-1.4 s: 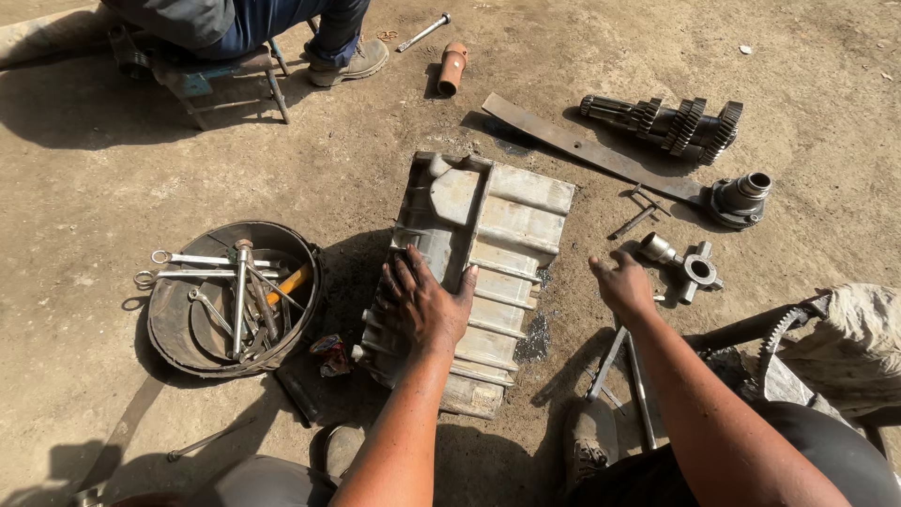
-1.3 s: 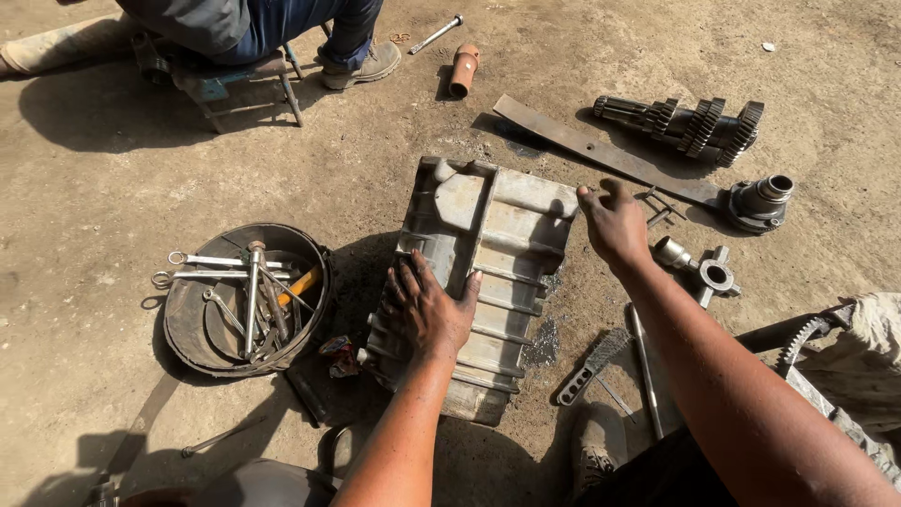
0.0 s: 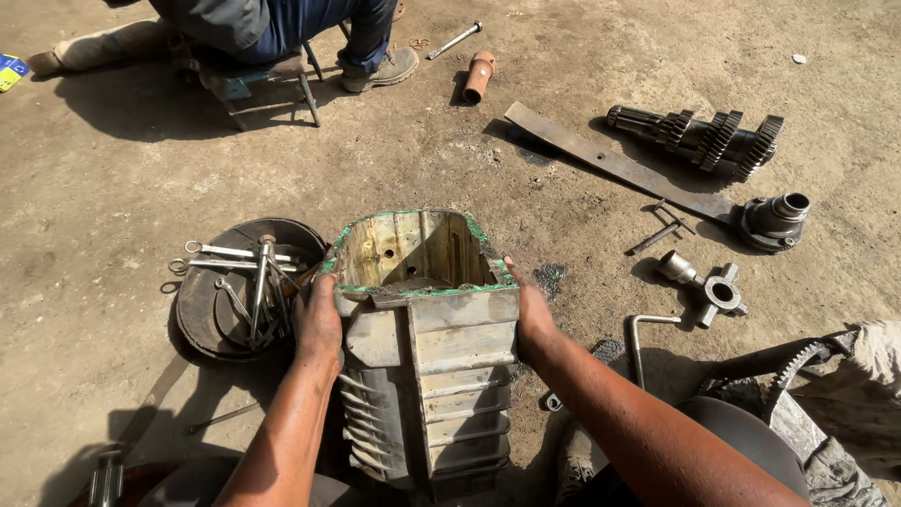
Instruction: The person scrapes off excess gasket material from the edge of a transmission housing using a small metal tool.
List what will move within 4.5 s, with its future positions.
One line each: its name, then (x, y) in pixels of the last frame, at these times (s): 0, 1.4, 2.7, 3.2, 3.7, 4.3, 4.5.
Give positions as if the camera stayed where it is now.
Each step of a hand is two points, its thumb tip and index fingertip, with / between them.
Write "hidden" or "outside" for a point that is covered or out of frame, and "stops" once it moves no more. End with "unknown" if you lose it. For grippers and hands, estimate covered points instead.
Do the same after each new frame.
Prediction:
transmission housing with green gasket: (422, 345) (422, 351) (440, 295) (430, 287) (437, 270) (423, 272) (426, 276)
left hand: (332, 274)/(348, 274) (318, 325)/(352, 323) (379, 306)/(350, 272) (357, 290)/(343, 260) (442, 332)/(429, 300) (423, 346)/(405, 342) (422, 353)/(406, 347)
right hand: (509, 266)/(501, 279) (530, 275)/(509, 272) (541, 264)/(526, 291) (515, 292)/(513, 283) (518, 286)/(519, 279) (601, 282)/(604, 287) (616, 346)/(622, 343)

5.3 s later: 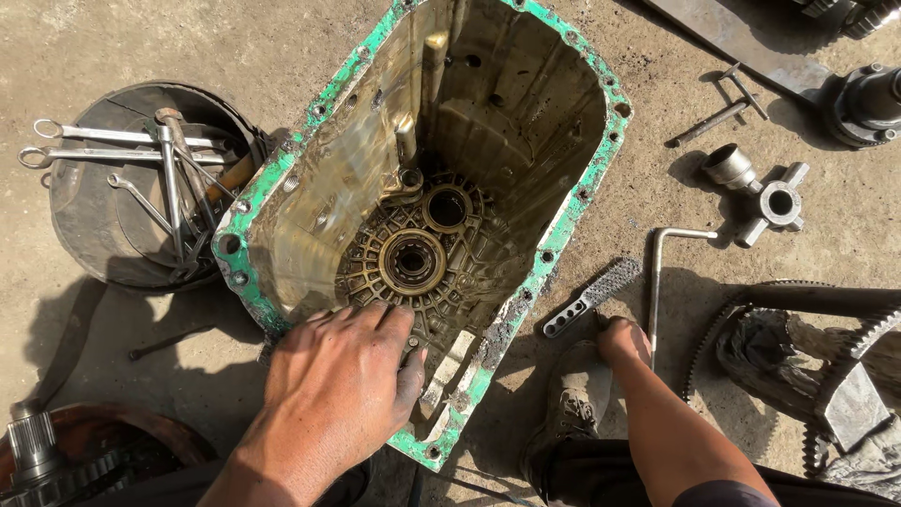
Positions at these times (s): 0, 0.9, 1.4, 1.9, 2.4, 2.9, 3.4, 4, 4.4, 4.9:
transmission housing with green gasket: (429, 211) (463, 217) (462, 219) (466, 215) (465, 220) (466, 212) (463, 211) (456, 219) (452, 217) (451, 208)
small thin metal scraper blade: (601, 320) outside outside outside outside outside outside (622, 371) (673, 259) (661, 238)
left hand: (415, 358)/(402, 317) (445, 330)/(428, 310) (447, 328)/(437, 301) (448, 330)/(435, 303) (452, 329)/(438, 301) (450, 328)/(439, 295) (446, 324)/(437, 286) (456, 321)/(443, 296) (449, 328)/(433, 311) (448, 326)/(432, 301)
right hand: (601, 330)/(610, 325) (563, 365)/(570, 354) (572, 384)/(571, 354) (579, 363)/(569, 314) (631, 292)/(646, 305) (541, 373)/(572, 378) (597, 288)/(601, 294) (615, 229)/(611, 225) (636, 168)/(641, 187) (629, 170)/(640, 189)

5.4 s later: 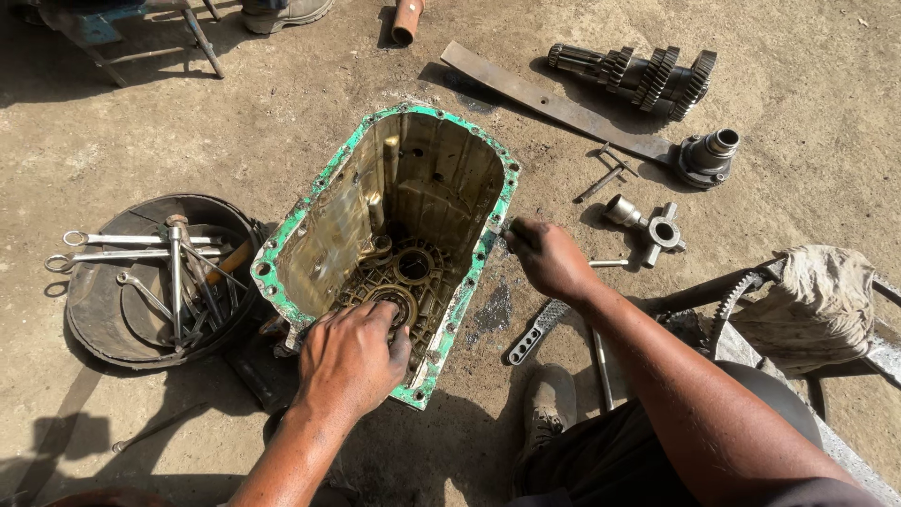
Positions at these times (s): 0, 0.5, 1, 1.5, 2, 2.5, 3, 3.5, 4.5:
small thin metal scraper blade: (503, 232) (515, 220) (510, 198) (518, 187) (523, 203) (502, 226) (499, 226) (496, 255) (505, 238)
right hand: (511, 230)/(518, 247) (524, 226)/(535, 236) (515, 201)/(526, 219) (525, 192)/(532, 203) (529, 204)/(537, 216) (507, 231)/(518, 244) (505, 229)/(517, 244) (502, 260)/(509, 269) (507, 240)/(515, 255)

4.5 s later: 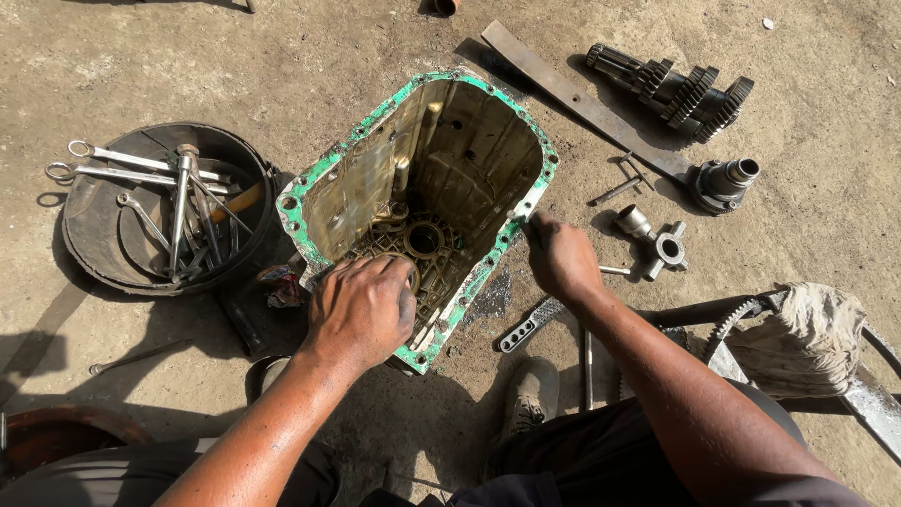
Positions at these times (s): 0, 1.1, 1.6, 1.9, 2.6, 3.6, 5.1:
small thin metal scraper blade: (527, 225) (507, 238) (512, 240) (505, 240) (512, 242) (494, 252) (510, 231)
left hand: (401, 288)/(401, 265) (399, 284)/(399, 257) (399, 285)/(399, 259) (401, 283)/(399, 257) (403, 282)/(401, 256) stops
right hand: (529, 228)/(532, 244) (517, 239)/(525, 255) (520, 247)/(522, 263) (513, 244)/(521, 259) (519, 246)/(523, 265) (512, 244)/(513, 258) (519, 236)/(525, 250)

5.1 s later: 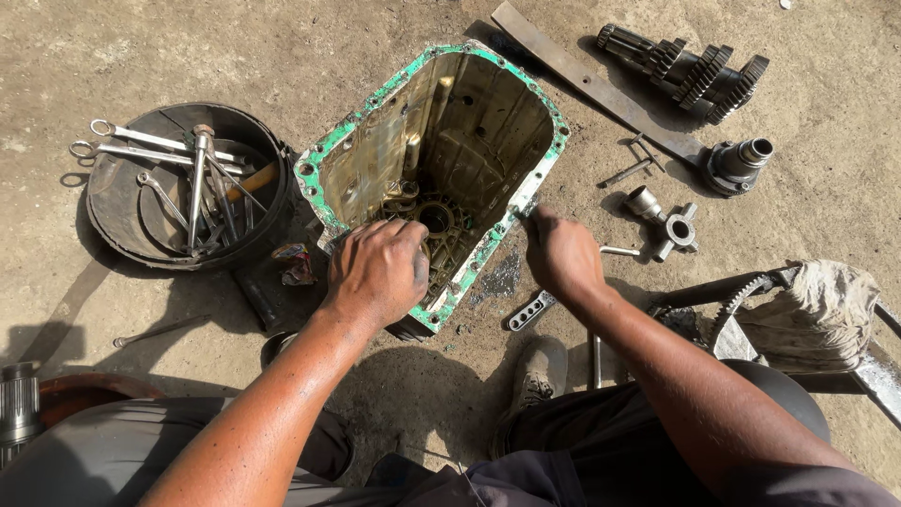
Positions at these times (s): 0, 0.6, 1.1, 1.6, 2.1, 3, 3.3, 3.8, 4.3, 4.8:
small thin metal scraper blade: (521, 215) (517, 223) (492, 250) (495, 251) (503, 232) (518, 213) (513, 222) (511, 228) (511, 223) (513, 236)
right hand: (530, 220)/(536, 235) (523, 231)/(530, 246) (508, 246)/(509, 257) (510, 245)/(513, 256) (514, 231)/(523, 247) (518, 226)/(526, 244) (518, 231)/(522, 247) (516, 237)/(519, 251) (518, 235)/(520, 247) (517, 244)/(524, 256)

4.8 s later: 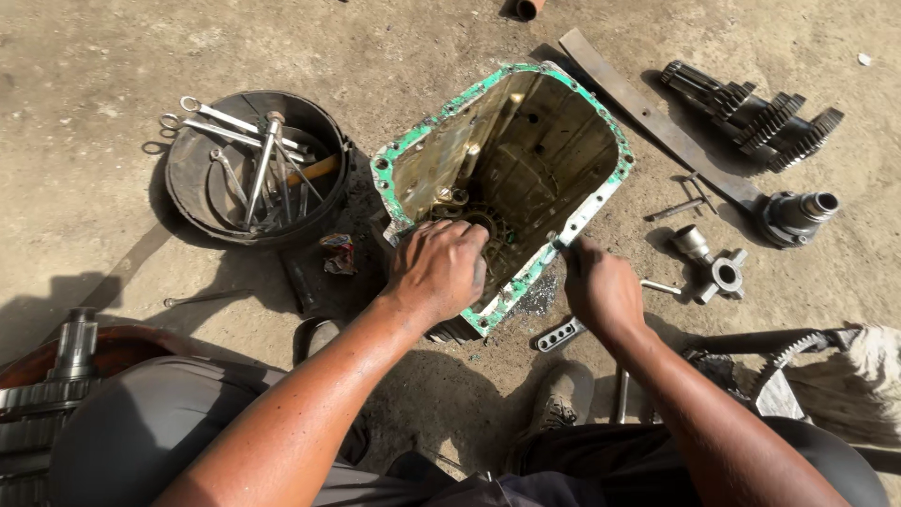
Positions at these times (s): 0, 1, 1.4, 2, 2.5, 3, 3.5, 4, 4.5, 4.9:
transmission housing with green gasket: (500, 193) (491, 178) (490, 179) (511, 186) (499, 189) (493, 180) stops
small thin metal scraper blade: (562, 246) (553, 245) (546, 256) (557, 264) (562, 243) (566, 235) (531, 269) (539, 257) (552, 240) (528, 274)
left hand: (471, 253)/(474, 245) (468, 240)/(470, 220) (470, 240)/(469, 227) (487, 241)/(487, 231) (477, 248)/(479, 235) (469, 242)/(469, 227) stops
right hand: (565, 255)/(569, 268) (563, 248)/(568, 260) (560, 256)/(565, 268) (566, 269)/(570, 276) (575, 256)/(580, 267) (570, 246)/(575, 260) (554, 267)/(553, 269) (556, 260)/(560, 268) (561, 254)/(565, 263) (571, 278)/(557, 257)

